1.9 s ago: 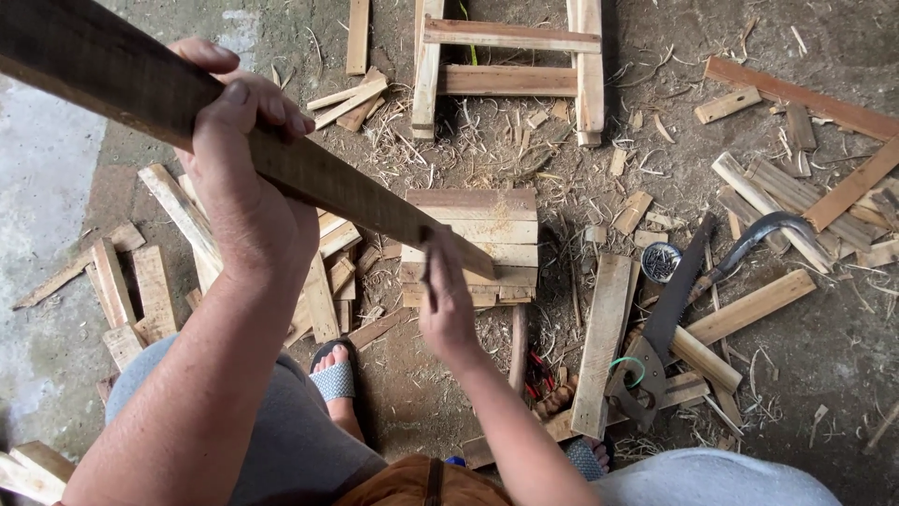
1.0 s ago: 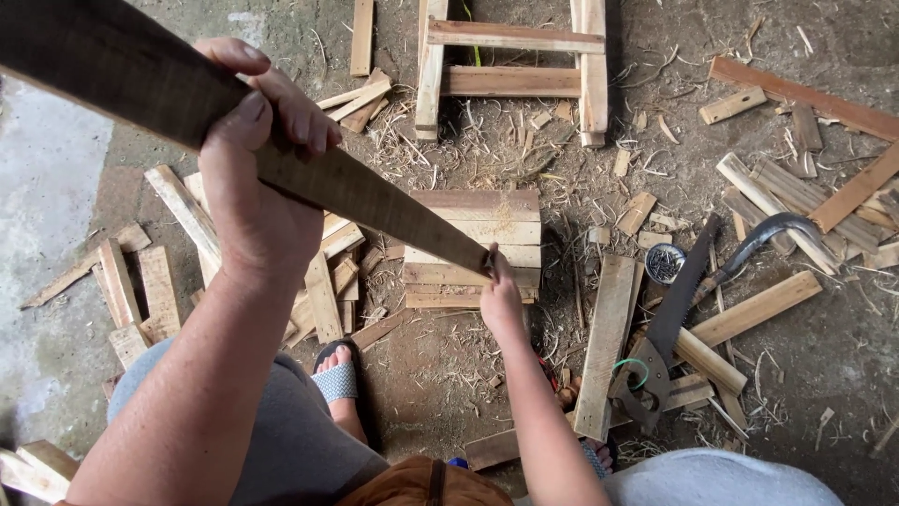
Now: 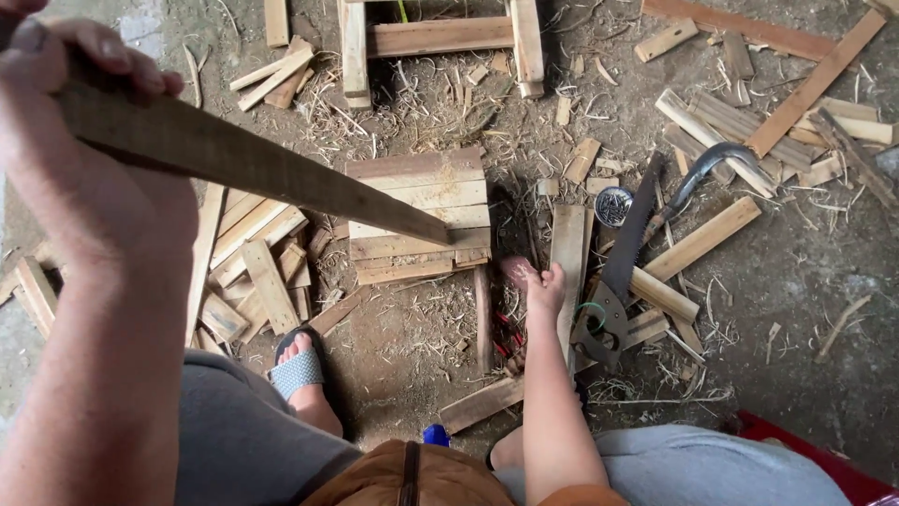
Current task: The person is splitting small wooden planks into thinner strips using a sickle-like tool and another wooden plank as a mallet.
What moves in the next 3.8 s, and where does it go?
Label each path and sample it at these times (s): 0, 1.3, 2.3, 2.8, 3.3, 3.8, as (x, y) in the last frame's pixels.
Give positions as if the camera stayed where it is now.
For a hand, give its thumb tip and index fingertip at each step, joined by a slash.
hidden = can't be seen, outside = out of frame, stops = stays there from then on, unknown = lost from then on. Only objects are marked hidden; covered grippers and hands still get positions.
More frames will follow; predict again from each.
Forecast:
long flat wooden plank: (260, 166) (166, 155) (428, 220) (451, 167) (290, 151) (276, 206)
reddish sandpaper piece: (517, 270) (538, 278) stops
left hand: (39, 50)/(36, 4) (41, 89)/(64, 46) (401, 240)/(381, 222) (431, 306)/(437, 305) (345, 271)/(340, 268) (325, 297)/(310, 287)
right hand: (533, 278)/(554, 263) (422, 243)/(431, 191) (428, 280)/(428, 285) (431, 257)/(431, 265) (427, 261)/(423, 253) (421, 284)/(419, 275)

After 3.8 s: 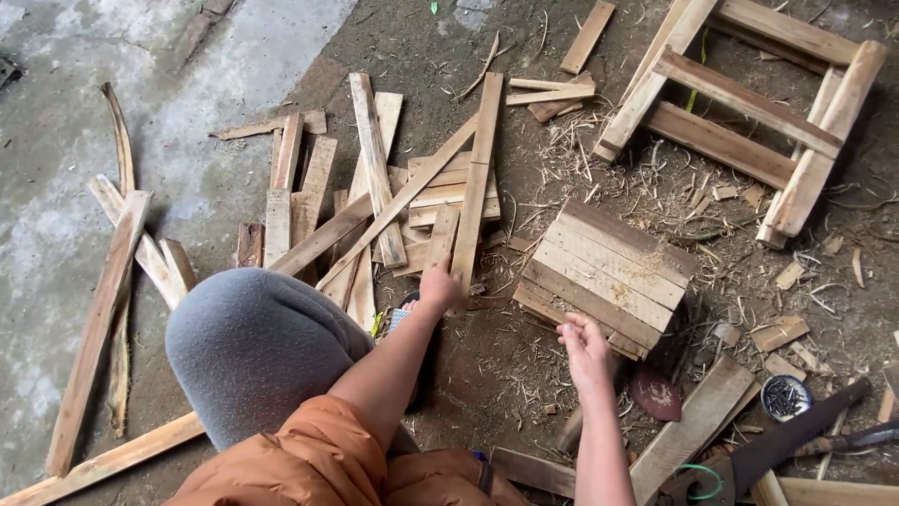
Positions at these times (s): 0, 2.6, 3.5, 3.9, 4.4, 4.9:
thin wooden strip: (400, 201) hidden hidden hidden outside outside
hand saw: (766, 453) (817, 454) (805, 450) (791, 408) (730, 356) (754, 340)
right hand: (567, 324)/(567, 315) (700, 452)/(704, 456) (746, 452)/(734, 454) (720, 402)/(703, 415) (676, 396)/(671, 399) (730, 427)/(746, 415)

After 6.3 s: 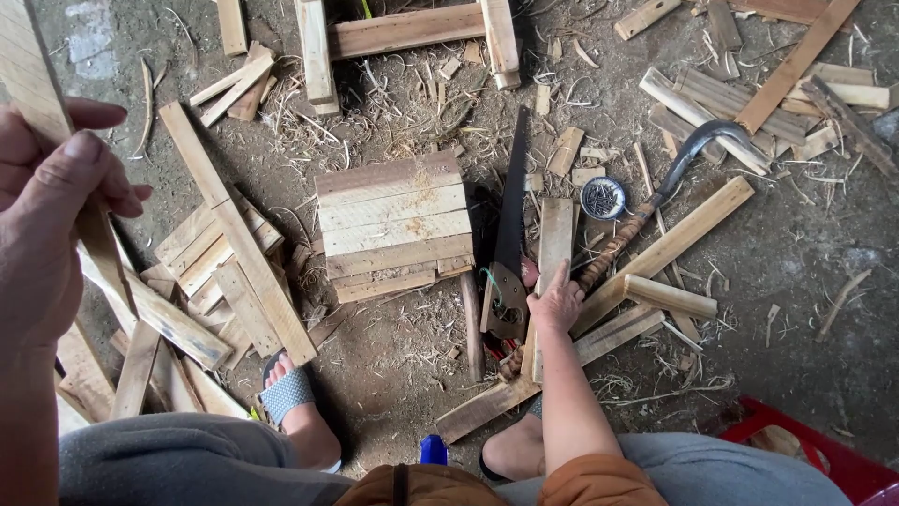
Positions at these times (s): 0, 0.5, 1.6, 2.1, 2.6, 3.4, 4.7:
thin wooden strip: (67, 162) (75, 161) (81, 197) (70, 170) outside outside (214, 390)
sickle with wrapped handle: (625, 235) (625, 235) (630, 235) (636, 234) (636, 208) (455, 470) (429, 387)
wide grey-brown plank: (551, 281) (553, 283) (534, 243) stops
left hand: (81, 141)/(110, 116) (90, 149)/(114, 123) (82, 162)/(119, 138) (85, 163)/(119, 138) outside (103, 325)/(91, 316) (307, 377)/(334, 352)
right hand: (533, 295)/(570, 258) (531, 297)/(568, 253) (578, 274)/(610, 258) (587, 277)/(605, 272) (613, 221)/(612, 217) (447, 414)/(434, 312) (411, 361)/(415, 335)

